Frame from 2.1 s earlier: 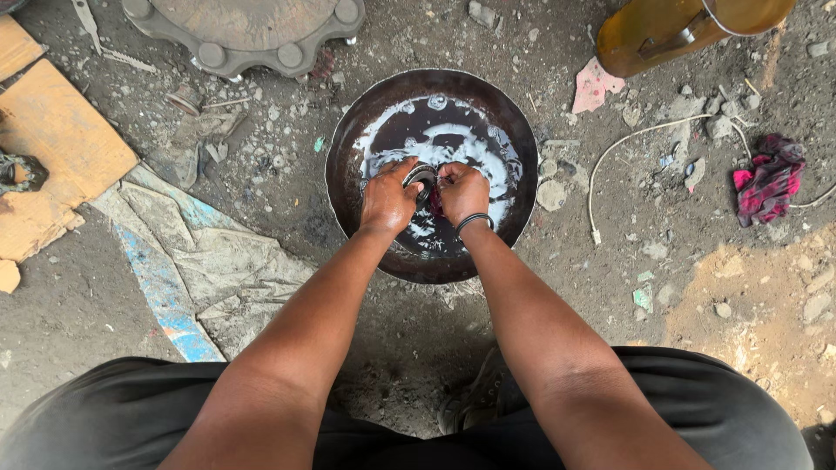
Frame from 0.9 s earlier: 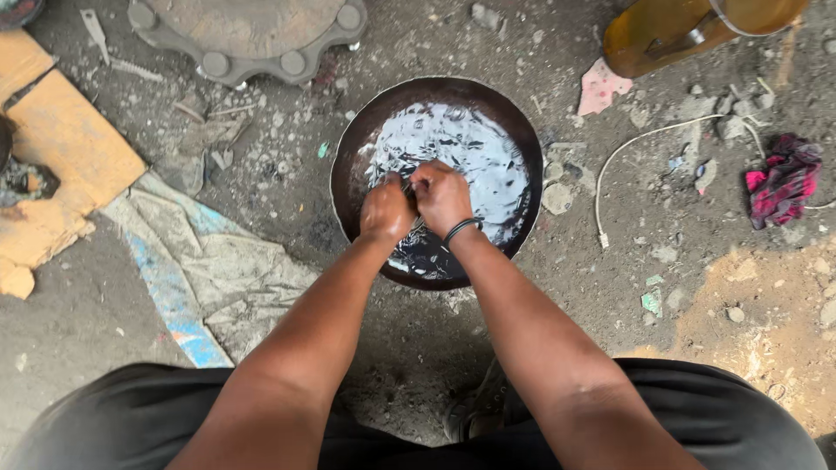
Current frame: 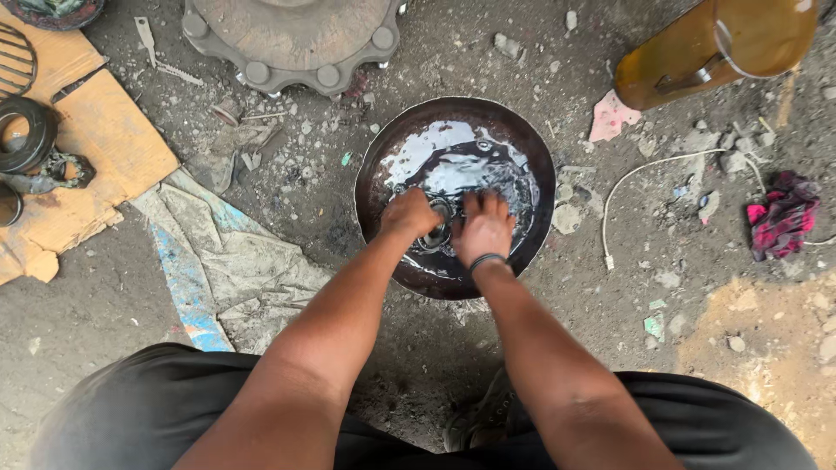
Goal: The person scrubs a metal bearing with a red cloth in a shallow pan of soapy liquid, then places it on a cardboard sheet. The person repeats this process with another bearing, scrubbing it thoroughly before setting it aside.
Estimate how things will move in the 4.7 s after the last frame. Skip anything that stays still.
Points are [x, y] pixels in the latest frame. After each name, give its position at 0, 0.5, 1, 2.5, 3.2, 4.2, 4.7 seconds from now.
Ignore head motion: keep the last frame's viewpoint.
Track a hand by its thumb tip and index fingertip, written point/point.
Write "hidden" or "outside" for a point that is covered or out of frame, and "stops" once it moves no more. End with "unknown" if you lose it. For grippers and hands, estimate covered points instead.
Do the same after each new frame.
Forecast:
metal roller bearing: [435, 222] [434, 212] [436, 201] [428, 217] [426, 196] [451, 187] [452, 197]
small wet dark red cloth: [459, 198] [472, 198] [448, 187] [456, 227] [436, 183] [478, 188] [479, 200]
left hand: [443, 221]/[422, 211] [440, 209]/[422, 181] [427, 206]/[419, 190] [439, 202]/[422, 189] [426, 172]/[419, 176] [460, 159]/[436, 153] [461, 216]/[455, 201]
right hand: [461, 223]/[472, 197] [459, 233]/[467, 201] [454, 198]/[446, 191] [459, 231]/[458, 209] [438, 190]/[437, 184] [489, 153]/[471, 153] [484, 175]/[469, 177]

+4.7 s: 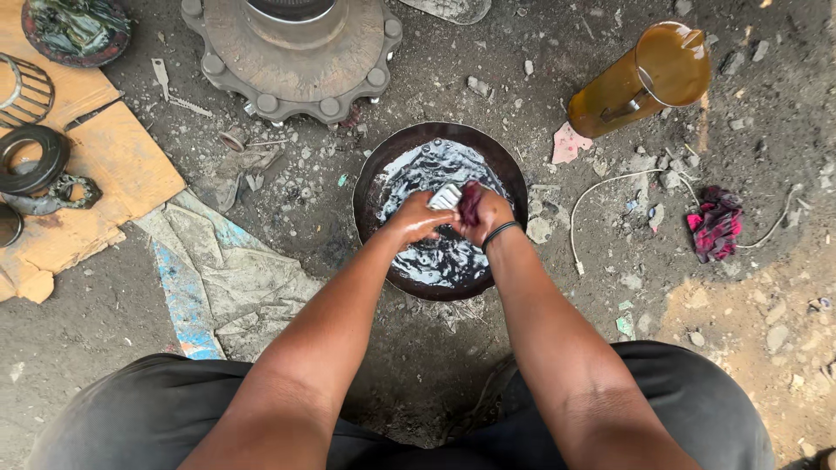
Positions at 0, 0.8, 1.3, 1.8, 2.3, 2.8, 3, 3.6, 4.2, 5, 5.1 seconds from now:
metal roller bearing: [445, 202] [415, 208] [406, 214] [420, 203] [425, 192] [419, 180] [412, 187] [420, 201] [460, 179] [382, 154] [349, 108]
small wet dark red cloth: [469, 202] [454, 200] [455, 208] [435, 185] [431, 175] [428, 228] [422, 241] stops
left hand: [456, 216]/[447, 208] [427, 213]/[410, 216] [394, 188]/[401, 209] [415, 188]/[425, 209] [414, 167]/[428, 190] [394, 150]/[410, 160] [384, 154]/[400, 164] [401, 200]/[392, 202] [442, 170]/[423, 160] [336, 212]/[335, 210] [321, 208]/[320, 200]
right hand: [470, 184]/[457, 187] [463, 228]/[464, 198] [462, 248]/[455, 214] [432, 191]/[437, 185] [437, 175]/[431, 175] [433, 207]/[445, 209] [429, 179]/[429, 168] [427, 205]/[426, 207] [468, 181]/[475, 179] [389, 153]/[398, 154] [351, 105]/[354, 110]

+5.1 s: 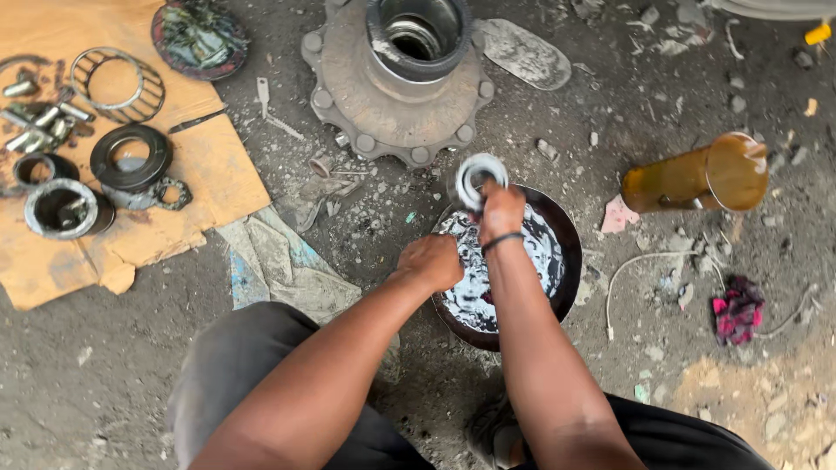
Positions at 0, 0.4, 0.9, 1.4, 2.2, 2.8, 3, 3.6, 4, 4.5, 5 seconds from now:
metal roller bearing: [481, 181] [452, 161] [444, 162] [456, 161] [485, 151] [447, 157] [477, 125] [449, 164] [470, 156] [449, 161] [448, 170]
left hand: [451, 269]/[446, 260] [449, 269]/[444, 265] [456, 270]/[448, 263] [460, 270]/[450, 263] [453, 268]/[442, 262] [454, 271]/[444, 260] [450, 259]/[436, 252] [444, 253]/[431, 249] [447, 251]/[434, 244] [453, 254]/[439, 246] [454, 260]/[442, 247]
right hand: [485, 180]/[484, 184] [457, 161]/[463, 161] [446, 149]/[456, 149] [464, 147]/[467, 142] [479, 132]/[476, 125] [459, 131]/[456, 126] [483, 133]/[480, 121] [465, 157]/[469, 136] [475, 149]/[477, 138] [452, 162]/[457, 152] [452, 146]/[455, 139]

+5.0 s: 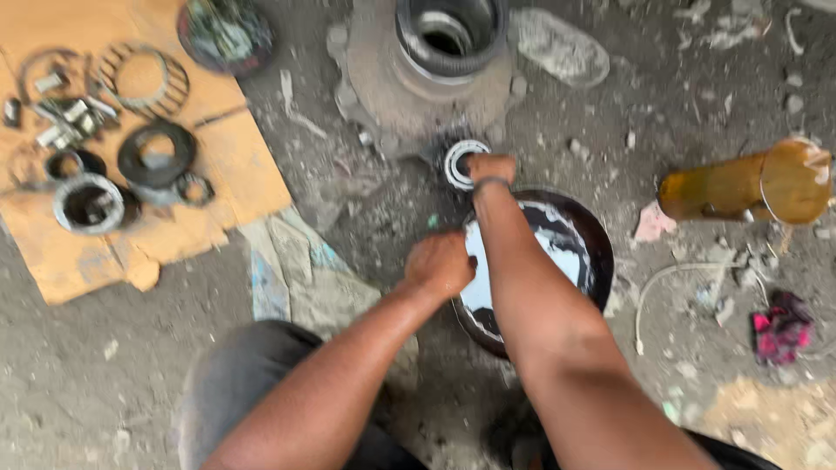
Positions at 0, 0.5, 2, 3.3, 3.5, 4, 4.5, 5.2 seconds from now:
metal roller bearing: [466, 164] [473, 151] [482, 152] [502, 130] [465, 161] [463, 171] [472, 161] [470, 147]
left hand: [473, 261]/[460, 247] [472, 265]/[460, 257] [466, 260]/[452, 253] [468, 266]/[456, 260] [468, 268]/[453, 263] [471, 275]/[455, 263] [465, 276]/[450, 268] [466, 274]/[449, 267]
right hand: [472, 139]/[475, 132] [471, 147]/[483, 124] [482, 161]/[490, 150] [507, 132]/[505, 122] [472, 136]/[468, 127] [466, 135]/[474, 124] [471, 149]/[483, 127] [476, 127]/[479, 120]

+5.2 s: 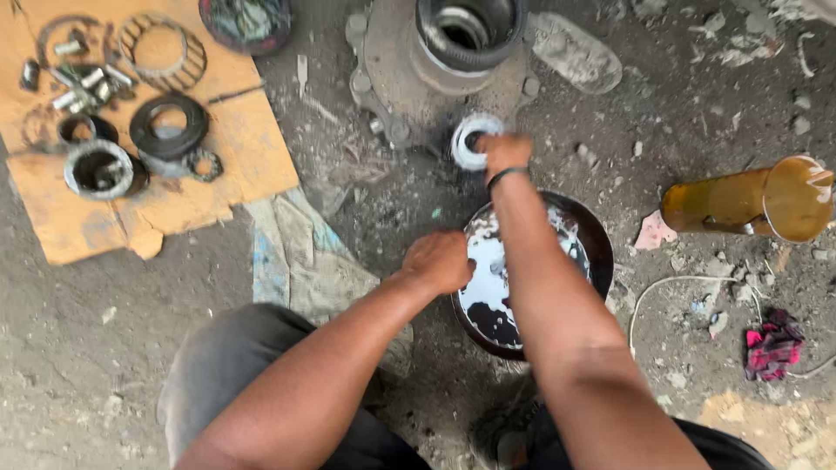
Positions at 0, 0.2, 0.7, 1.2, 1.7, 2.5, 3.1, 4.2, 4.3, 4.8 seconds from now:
metal roller bearing: [478, 141] [520, 93] [509, 116] [505, 146] [489, 151] [517, 120] [511, 231] [511, 260] [508, 260] [527, 254]
small wet dark red cloth: [506, 300] [506, 300] [506, 300] [506, 300] [506, 300] [506, 300] hidden [575, 287] [556, 295] [608, 265]
left hand: [467, 265]/[451, 257] [466, 263]/[451, 255] [468, 265]/[453, 257] [472, 267]/[456, 259] [469, 263]/[455, 255] [469, 265]/[457, 259] [498, 254]/[503, 229] [511, 266]/[496, 240] [510, 263]/[492, 239] [532, 254]/[517, 250]
right hand: [486, 121]/[490, 114] [526, 110]/[529, 95] [514, 128]/[510, 109] [513, 150]/[549, 114] [497, 146]/[508, 124] [519, 128]/[517, 111] [523, 210]/[519, 215] [531, 310]/[542, 283] [521, 302]/[527, 283] [570, 258]/[577, 249]

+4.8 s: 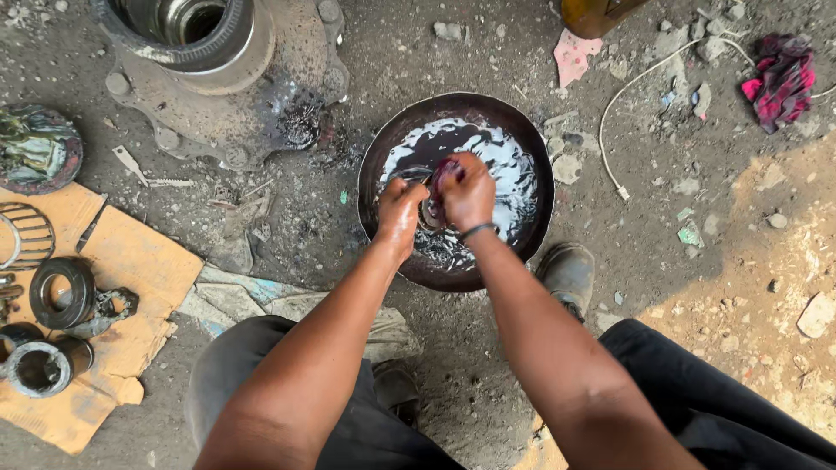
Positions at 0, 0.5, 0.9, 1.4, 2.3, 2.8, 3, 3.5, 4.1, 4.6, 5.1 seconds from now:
metal roller bearing: [421, 193] [416, 208] [419, 213] [415, 212] [412, 212] [409, 212] [415, 214] [413, 210] [418, 212] [417, 215] [404, 211]
small wet dark red cloth: [445, 176] [418, 175] [459, 196] [459, 197] [456, 193] [455, 190] [436, 205] [443, 198] [451, 188] stops
left hand: [424, 190]/[410, 196] [396, 170]/[404, 178] [425, 207]/[408, 200] [418, 212]/[400, 196] [415, 219]/[406, 200] [410, 219]/[400, 194] [419, 217]/[403, 197] [417, 213]/[400, 194] [416, 211]/[400, 192] [408, 226]/[394, 206] [402, 225]/[388, 202]
right hand: [447, 176]/[446, 162] [433, 174]/[434, 167] [464, 222]/[459, 189] [450, 207]/[452, 200] [430, 205]/[425, 199] [428, 208]/[422, 203] [436, 201]/[434, 197] [433, 202]/[427, 196] [433, 214]/[428, 198] [432, 207]/[425, 199] [425, 207]/[419, 204]

